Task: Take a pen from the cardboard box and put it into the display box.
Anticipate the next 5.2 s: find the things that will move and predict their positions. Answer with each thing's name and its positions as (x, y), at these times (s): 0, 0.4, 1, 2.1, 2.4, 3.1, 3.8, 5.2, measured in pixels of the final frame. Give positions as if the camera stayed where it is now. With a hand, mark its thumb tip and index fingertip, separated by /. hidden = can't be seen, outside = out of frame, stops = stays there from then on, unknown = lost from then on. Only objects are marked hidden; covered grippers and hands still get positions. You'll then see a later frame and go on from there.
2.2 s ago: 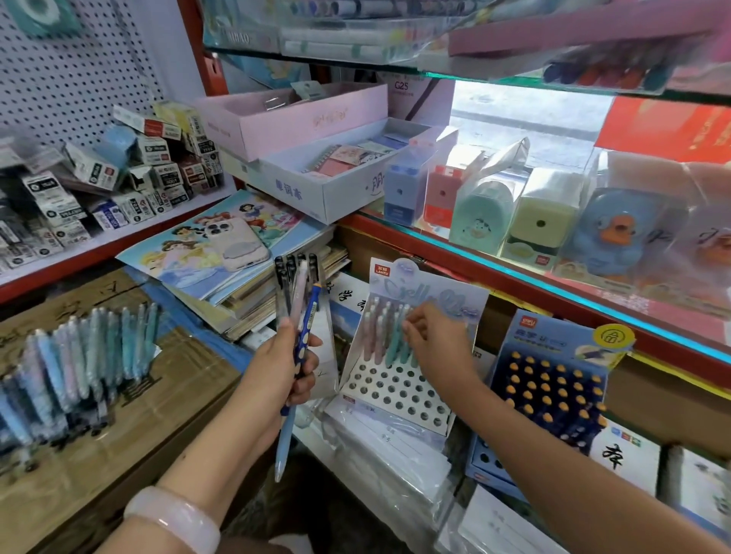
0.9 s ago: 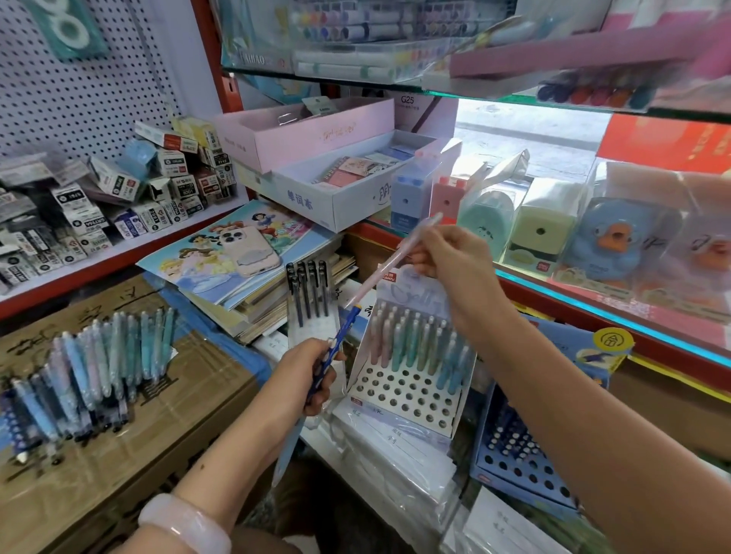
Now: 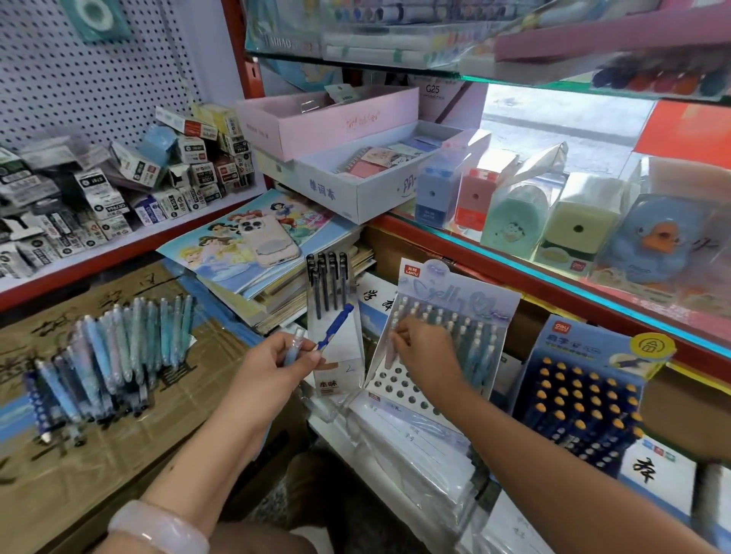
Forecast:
dark blue dotted pencil: (328, 336) (332, 335) (473, 344) (608, 465) (591, 459) (641, 483) hidden hidden
light blue pen: (289, 360) (291, 357) (368, 371) (452, 422) (456, 417) (447, 430) (476, 368) hidden
left hand: (317, 349)/(319, 346) (325, 350)/(322, 345) (395, 360)/(411, 354) (470, 397)/(470, 356) (461, 393)/(461, 354) (464, 399)/(472, 369) (341, 373)/(341, 330) (72, 413)/(79, 376)
right hand: (393, 328)/(393, 331) (391, 305)/(385, 330) (479, 298)/(476, 300) (599, 440)/(598, 438) (587, 442)/(590, 441) (443, 418)/(443, 420) (479, 354)/(486, 356) (277, 323)/(279, 281)

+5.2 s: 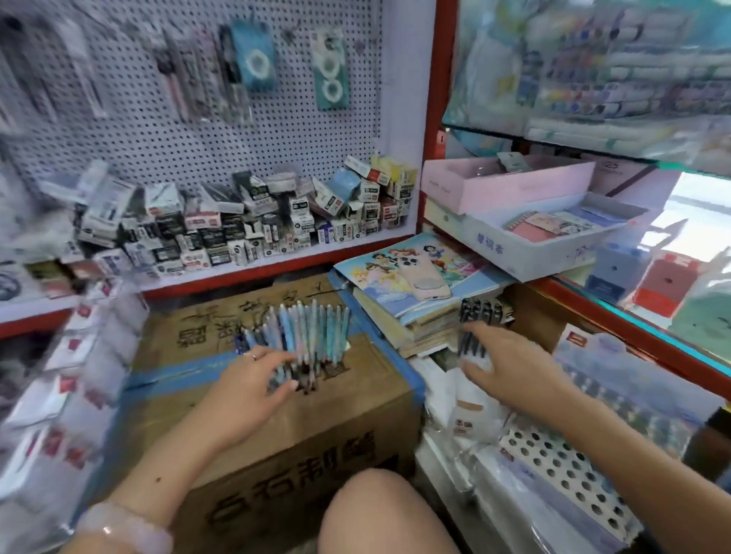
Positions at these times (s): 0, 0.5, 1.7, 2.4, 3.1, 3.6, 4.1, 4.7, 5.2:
black gel pen: hidden hidden hidden (353, 306) (499, 319) (481, 329) (478, 332) hidden hidden
dark blue dotted pencil: (241, 343) (241, 343) (229, 357) (274, 371) (420, 325) (430, 330) (430, 332) (488, 333) (717, 414)
light blue pen: hidden hidden (221, 342) (253, 349) (381, 336) (391, 341) (391, 343) (435, 340) (555, 390)
pale pink pen: hidden hidden hidden (262, 319) (384, 307) (393, 309) (394, 312) (444, 305) (581, 377)
black gel pen: hidden hidden hidden hidden (400, 333) (411, 337) (411, 337) (459, 339) (585, 407)
black gel pen: hidden hidden hidden hidden (393, 308) (404, 313) (404, 316) (453, 313) (586, 383)
left hand: (299, 375)/(302, 349) (213, 366)/(215, 355) (242, 349)/(244, 350) (284, 345)/(291, 347) (409, 331)/(415, 330) (420, 336)/(427, 338) (417, 340)/(431, 339) (468, 339)/(477, 334) (573, 412)/(584, 398)
right hand: (453, 352)/(456, 317) (277, 334)/(278, 303) (288, 313)/(286, 301) (377, 278)/(372, 283) (506, 298)/(508, 299) (481, 309)/(486, 312) (476, 326)/(482, 331) (486, 297)/(484, 307) (725, 370)/(727, 379)

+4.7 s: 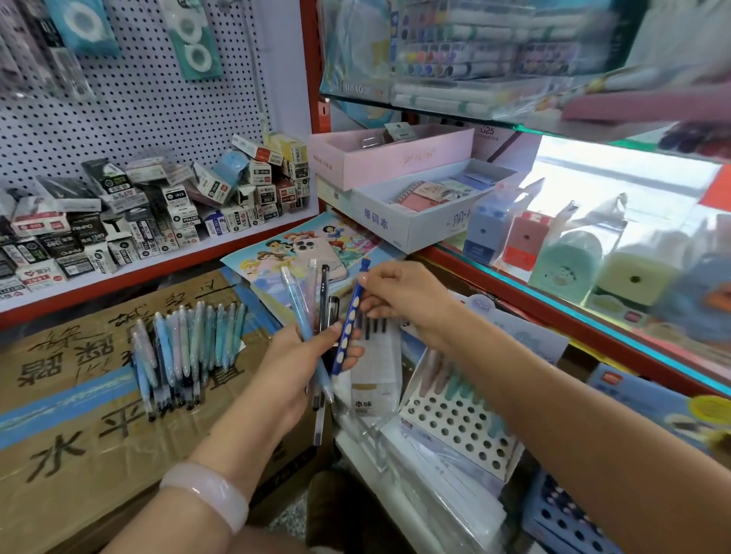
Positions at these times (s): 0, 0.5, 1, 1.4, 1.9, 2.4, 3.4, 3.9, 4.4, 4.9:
dark blue dotted pencil: (349, 316) (547, 357) (644, 501) (682, 529) (651, 530) hidden hidden hidden hidden hidden
light blue pen: (306, 331) (428, 361) (474, 404) (485, 412) (481, 419) (463, 415) (290, 342) (298, 340) (308, 344) (292, 348)
pale pink pen: (312, 291) (450, 344) (499, 378) (509, 388) (503, 391) (484, 381) (302, 311) (308, 308) (323, 312) (306, 315)
black gel pen: (331, 326) (455, 373) (512, 415) (526, 420) (524, 423) (509, 415) (391, 300) (383, 310) hidden hidden
black gel pen: (322, 299) (455, 349) (511, 390) (523, 396) (520, 400) (504, 390) (320, 311) (330, 307) (344, 310) (395, 285)
left hand: (340, 324)/(350, 317) (444, 380)/(454, 364) (503, 420)/(519, 410) (514, 431)/(529, 426) (512, 434)/(526, 434) (501, 428)/(512, 424) (312, 332)/(321, 333) (320, 329)/(327, 329) (331, 334)/(339, 333) (310, 331)/(321, 331)
right hand: (356, 277)/(354, 288) (563, 317)/(564, 325) (687, 474)/(683, 469) (693, 500)/(711, 512) (653, 518)/(661, 515) (543, 402)/(533, 403) (400, 279)/(402, 281) (380, 295)/(386, 296) (352, 285)/(352, 292) (402, 262)/(406, 265)

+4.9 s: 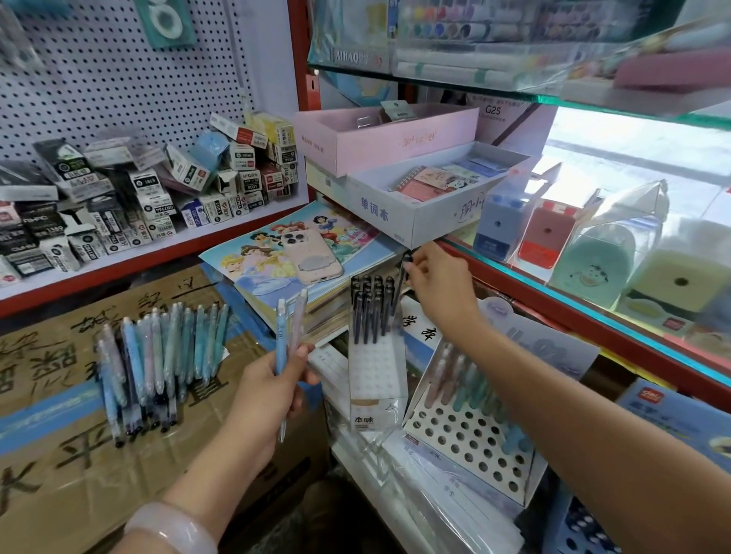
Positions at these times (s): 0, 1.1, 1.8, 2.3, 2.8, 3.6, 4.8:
light blue pen: (281, 363) (315, 351) (371, 362) (348, 358) (339, 361) (407, 375) (558, 440)
pale pink pen: (297, 323) (349, 310) (485, 372) (458, 387) (454, 392) hidden hidden
left hand: (303, 342)/(315, 341) (342, 334)/(354, 336) (388, 366)/(392, 374) (349, 370)/(369, 391) (338, 382)/(362, 397) (407, 396)/(430, 402) (432, 429)/(426, 385)
right hand: (407, 259)/(411, 262) (355, 288)/(348, 300) (497, 342)/(495, 343) (464, 361)/(461, 353) (457, 365)/(454, 363) (421, 352)/(419, 365) (569, 406)/(578, 404)

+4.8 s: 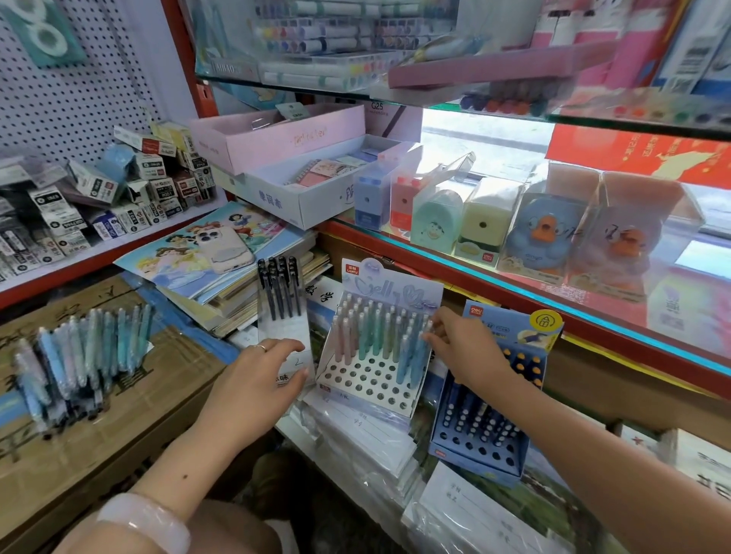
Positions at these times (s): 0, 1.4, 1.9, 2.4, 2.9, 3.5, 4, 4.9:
bunch of blue and teal pens: hidden hidden outside (19, 377) (36, 386) outside outside (133, 324)
pale pink pen: hidden hidden hidden hidden hidden outside outside (116, 246)
left hand: (309, 358)/(308, 329) (203, 337)/(205, 317) outside (4, 368)/outside (55, 365)/(46, 371) outside/(1, 362) outside/(17, 356) (146, 274)/(147, 283)
right hand: (424, 329)/(432, 327) (355, 290)/(357, 281) (88, 323)/(104, 304) (20, 315)/(31, 303) (47, 300)/(49, 290) (38, 320)/(34, 327) outside (164, 246)/(161, 254)

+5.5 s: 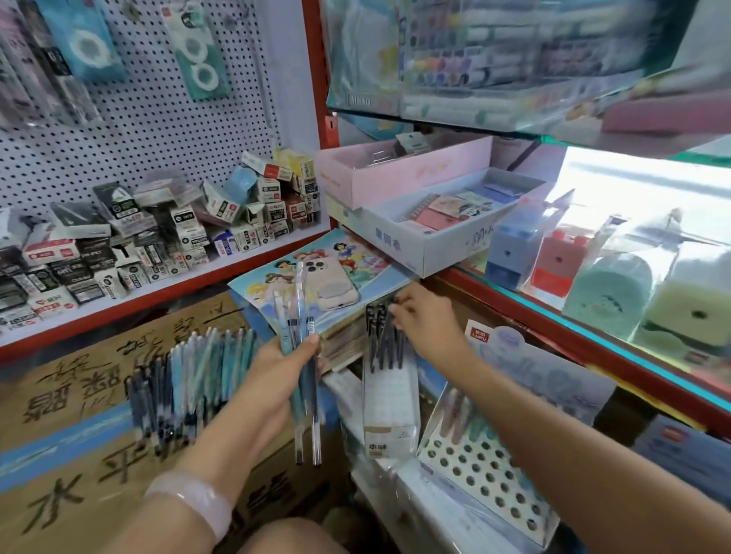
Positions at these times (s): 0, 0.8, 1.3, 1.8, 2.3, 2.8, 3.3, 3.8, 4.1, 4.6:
bunch of blue and teal pens: (300, 371) (288, 384) (304, 395) (335, 412) (353, 421) (341, 425) (337, 429) (334, 432) (306, 413) (265, 391)
black gel pen: (388, 331) (372, 352) hidden hidden hidden hidden hidden hidden hidden hidden
pale pink pen: (302, 297) (293, 306) (318, 311) (449, 273) (475, 417) (444, 429) (445, 443) hidden hidden hidden
black gel pen: hidden hidden hidden (353, 420) (372, 431) (358, 434) (356, 431) (352, 437) (361, 375) (398, 339)
left hand: (317, 333)/(317, 335) (309, 343)/(310, 350) (333, 359)/(332, 367) (362, 366)/(365, 388) (373, 372)/(380, 384) (359, 379)/(365, 385) (356, 381)/(362, 380) (356, 384)/(371, 380) (324, 370)/(335, 377) (284, 351)/(294, 361)
right hand: (390, 305)/(395, 304) (368, 333)/(378, 338) (324, 283)/(318, 297) (487, 226)/(473, 230) (475, 383)/(473, 383) (446, 405)/(446, 406) (428, 379)/(426, 398) (350, 373)/(350, 381) (386, 316)/(385, 319) (392, 311)/(400, 313)

